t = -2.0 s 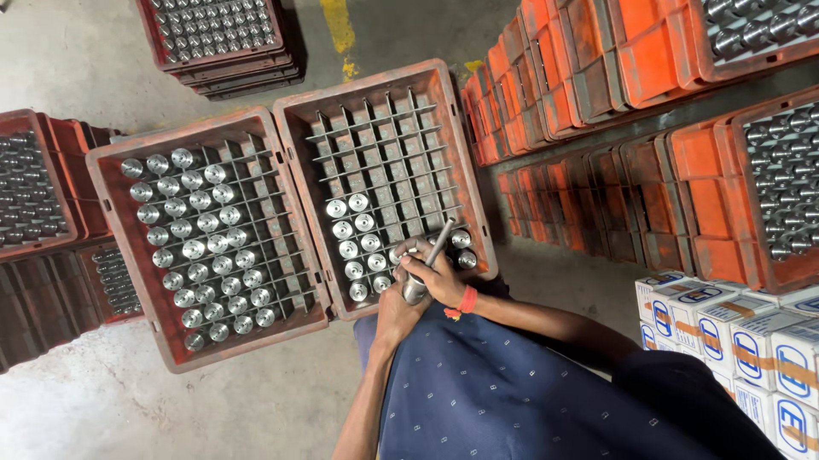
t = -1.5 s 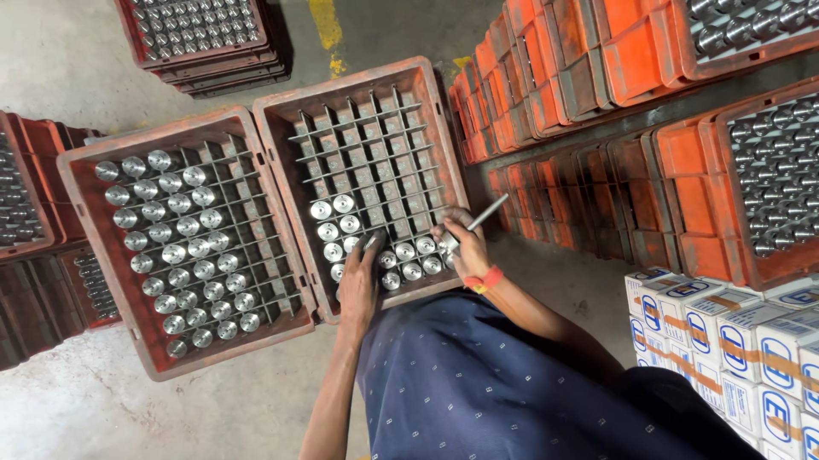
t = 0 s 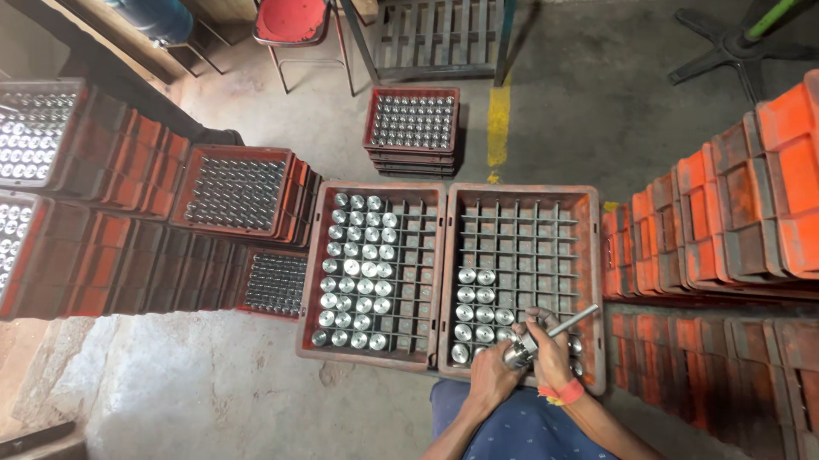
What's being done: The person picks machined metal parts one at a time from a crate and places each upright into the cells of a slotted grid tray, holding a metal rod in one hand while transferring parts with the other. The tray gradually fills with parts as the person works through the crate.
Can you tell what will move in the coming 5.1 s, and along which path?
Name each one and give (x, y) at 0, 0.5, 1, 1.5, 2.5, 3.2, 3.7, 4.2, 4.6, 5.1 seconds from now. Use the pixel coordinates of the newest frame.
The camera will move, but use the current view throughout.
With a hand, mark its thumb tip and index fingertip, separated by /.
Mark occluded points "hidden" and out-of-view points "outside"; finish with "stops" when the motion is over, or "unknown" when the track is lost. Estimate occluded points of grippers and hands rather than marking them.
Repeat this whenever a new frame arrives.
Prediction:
metal rod gauge with cylindrical head: (548, 335) (585, 338) (598, 366) (572, 367) (565, 351) (607, 349) (724, 344) (667, 378) (606, 366) (553, 341)
machined steel cylinder: (514, 356) (518, 361) (526, 318) stops
machined steel cylinder: (377, 341) (377, 341) (377, 341) (425, 350) (517, 368) (560, 370) (541, 331) (548, 324) stops
machined steel cylinder: (381, 305) (381, 305) (381, 305) (381, 305) (381, 305) (381, 305) (381, 305) (381, 305) (370, 315) (490, 362)
left hand: (520, 366)/(513, 349) (521, 376)/(517, 347) (494, 344)/(496, 332) (386, 357)/(363, 342) (518, 377)/(513, 354) (578, 388)/(555, 358) (530, 355)/(538, 322) (389, 327)/(375, 311) (375, 326)/(357, 314) (501, 366)/(488, 352)
right hand: (531, 321)/(530, 314) (561, 328)/(565, 315) (571, 352)/(571, 343) (545, 357)/(542, 348) (535, 336)/(536, 330) (580, 335)/(580, 326) (708, 322)/(704, 326) (648, 358)/(643, 349) (580, 351)/(578, 346) (520, 332)/(523, 324)

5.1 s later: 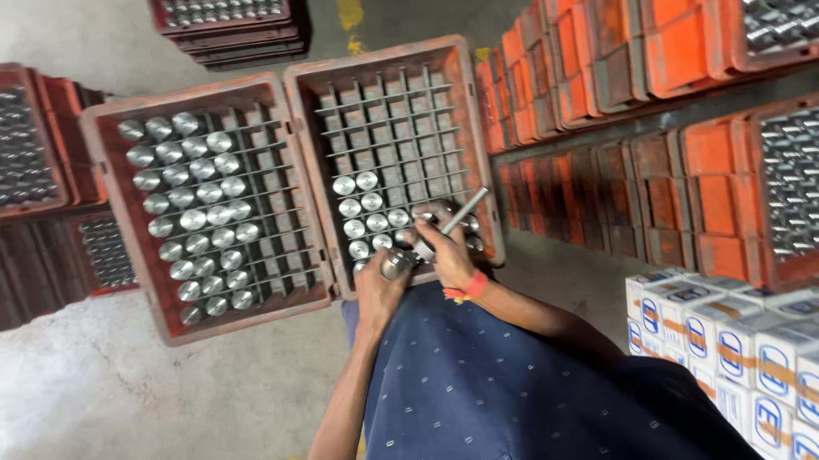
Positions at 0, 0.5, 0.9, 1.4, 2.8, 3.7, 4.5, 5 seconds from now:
metal rod gauge with cylindrical head: (452, 224) (460, 224) (529, 200) (504, 232) (467, 212) (489, 233) (435, 226) (481, 207)
machined steel cylinder: (397, 264) (435, 263) (452, 211) (465, 202) stops
machined steel cylinder: (247, 233) (247, 233) (247, 233) (247, 233) (419, 256) (391, 197) stops
machined steel cylinder: (239, 210) (239, 210) (239, 210) (239, 210) (239, 210) (239, 210) (401, 271) (411, 246)
left hand: (409, 263)/(393, 253) (450, 278)/(439, 260) (455, 229)/(459, 201) (267, 239)/(239, 230) (430, 266)/(408, 246) (261, 208)/(234, 196) (415, 275)/(400, 261) (428, 254)/(405, 231)
right hand: (419, 225)/(420, 216) (431, 229)/(428, 222) (507, 189)/(508, 180) (478, 225)/(479, 219) (437, 211)/(436, 201) (463, 228)/(461, 222) (404, 230)/(405, 223) (452, 201)/(451, 193)

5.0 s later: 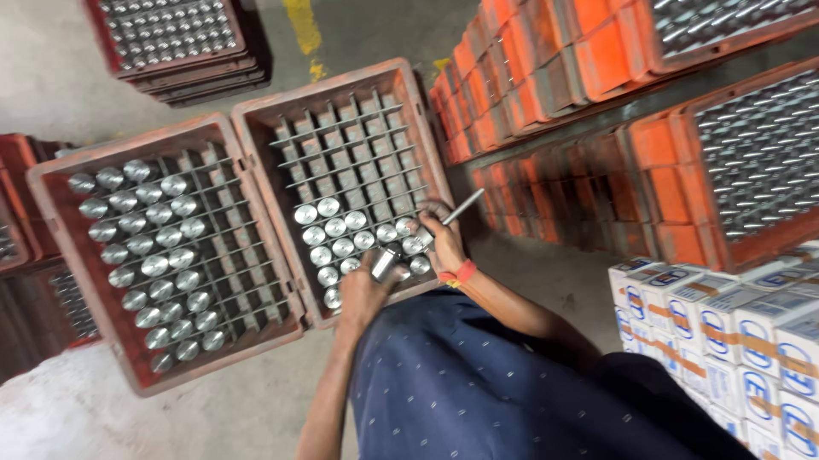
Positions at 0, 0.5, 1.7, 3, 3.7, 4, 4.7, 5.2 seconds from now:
metal rod gauge with cylindrical head: (449, 218) (471, 244) (414, 237) (487, 238) (442, 259) (412, 248) (474, 210) (487, 235)
machined steel cylinder: (384, 264) (379, 213) stops
machined steel cylinder: (193, 227) (193, 227) (377, 284) (401, 205) stops
machined steel cylinder: (184, 206) (184, 206) (184, 206) (184, 206) (156, 246) (321, 266) (407, 250) (422, 198)
left hand: (402, 270)/(377, 250) (333, 244)/(331, 232) (391, 284)/(378, 276) (211, 216)/(184, 205) (147, 252)/(124, 233) (344, 265)/(333, 265) (423, 259)/(399, 237) (362, 232)/(359, 223)
right hand: (420, 216)/(418, 208) (448, 238)/(445, 228) (383, 242)/(383, 236) (461, 233)/(459, 226) (416, 258)/(414, 253) (385, 254)/(383, 247) (444, 205)/(445, 196) (458, 231)/(456, 222)

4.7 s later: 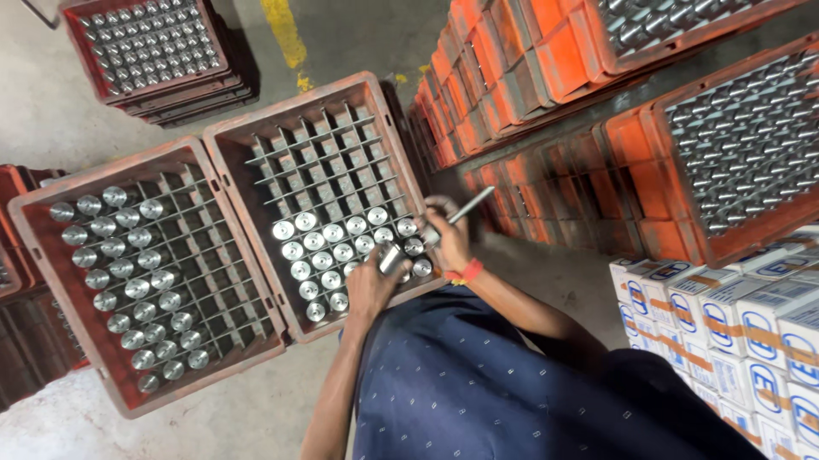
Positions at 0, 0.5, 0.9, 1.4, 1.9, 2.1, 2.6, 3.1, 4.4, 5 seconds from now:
metal rod gauge with cylindrical head: (456, 216) (471, 239) (462, 263) (446, 270) (392, 256) (392, 267) (452, 221) (451, 242) (392, 262) (469, 228)
machined steel cylinder: (390, 259) (399, 207) stops
machined steel cylinder: (151, 208) (151, 208) (151, 208) (169, 264) (367, 305) (374, 304) (332, 241) (337, 209) stops
machined steel cylinder: (191, 340) (191, 340) (191, 340) (191, 340) (191, 340) (191, 340) (191, 340) (191, 340) (365, 312) (390, 256)
left hand: (408, 267)/(384, 246) (345, 243)/(341, 234) (181, 206)/(138, 192) (176, 272)/(161, 254) (387, 307)/(374, 297) (393, 311)/(384, 296) (346, 246)/(323, 224) (305, 275)/(295, 265) (383, 314)/(370, 310) (405, 268)/(380, 252)
right hand: (426, 212)/(426, 203) (442, 237)/(441, 228) (436, 260)/(433, 251) (420, 268)/(417, 259) (360, 265)/(359, 259) (362, 277)/(358, 275) (426, 215)/(423, 208) (425, 237)/(419, 233) (362, 271)/(359, 265) (439, 222)/(438, 212)

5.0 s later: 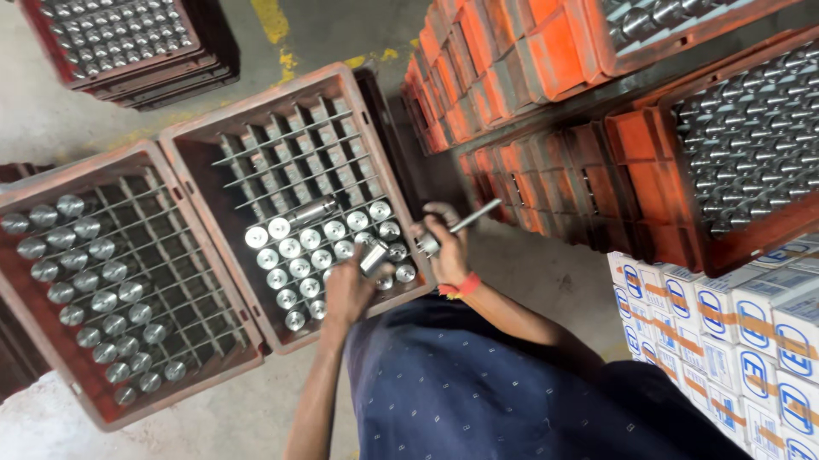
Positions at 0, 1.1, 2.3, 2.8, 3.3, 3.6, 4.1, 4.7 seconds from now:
metal rod gauge with cylindrical head: (458, 226) (494, 238) (389, 259) (407, 264) (394, 207) (369, 209) (384, 207) (399, 246)
machined steel cylinder: (374, 259) (371, 191) stops
machined steel cylinder: (175, 371) (175, 371) (289, 299) (382, 302) (247, 215) stops
machined steel cylinder: (155, 333) (155, 333) (155, 333) (155, 333) (155, 333) (155, 333) (155, 333) (153, 358)
left hand: (391, 268)/(365, 251) (295, 260)/(269, 246) (311, 290)/(297, 283) (398, 309)/(388, 293) (249, 231)/(230, 199) (246, 253)/(237, 240) (190, 351)/(167, 349) (180, 348)/(150, 341)
right hand: (426, 220)/(426, 209) (465, 230)/(465, 220) (359, 263)/(358, 254) (375, 272)/(371, 265) (367, 211)/(361, 200) (340, 217)/(341, 196) (353, 209)/(355, 194) (371, 253)/(370, 238)

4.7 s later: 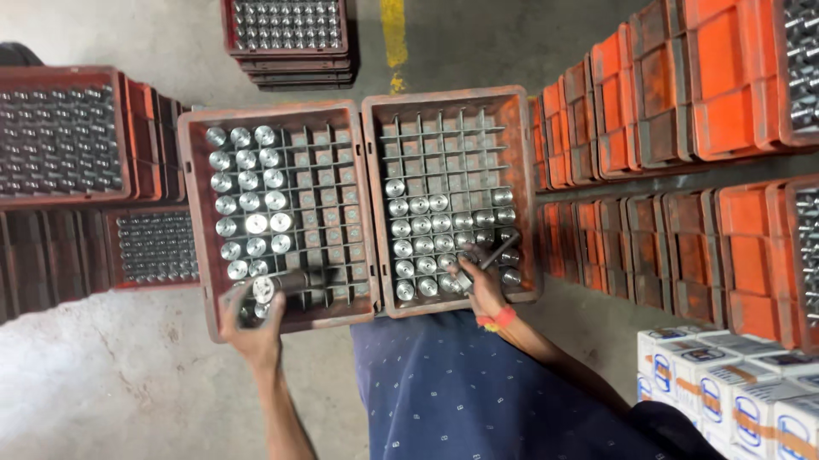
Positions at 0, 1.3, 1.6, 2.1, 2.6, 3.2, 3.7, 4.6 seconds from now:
metal rod gauge with cylindrical head: (488, 259) (531, 242) (533, 272) (484, 264) (465, 262) (504, 253) (552, 257) (490, 274)
machined steel cylinder: (279, 285) (449, 202) (460, 200) stops
machined steel cylinder: (280, 243) (280, 243) (280, 243) (280, 243) (395, 281) (469, 287) (480, 199) (480, 199)
machined steel cylinder: (263, 308) (263, 308) (263, 308) (263, 308) (263, 308) (263, 308) (263, 308) (246, 317)
left hand: (289, 288)/(265, 274) (435, 236)/(445, 205) (357, 249)/(330, 236) (291, 251)/(267, 237) (408, 286)/(397, 274) (478, 303)/(466, 284) (451, 226)/(451, 210) (253, 329)/(226, 319)
right hand: (460, 259)/(462, 245) (508, 232)/(510, 221) (509, 264)/(506, 254) (459, 260)/(454, 250) (435, 264)/(435, 253) (478, 249)/(477, 239) (528, 245)/(530, 236) (464, 272)/(462, 264)

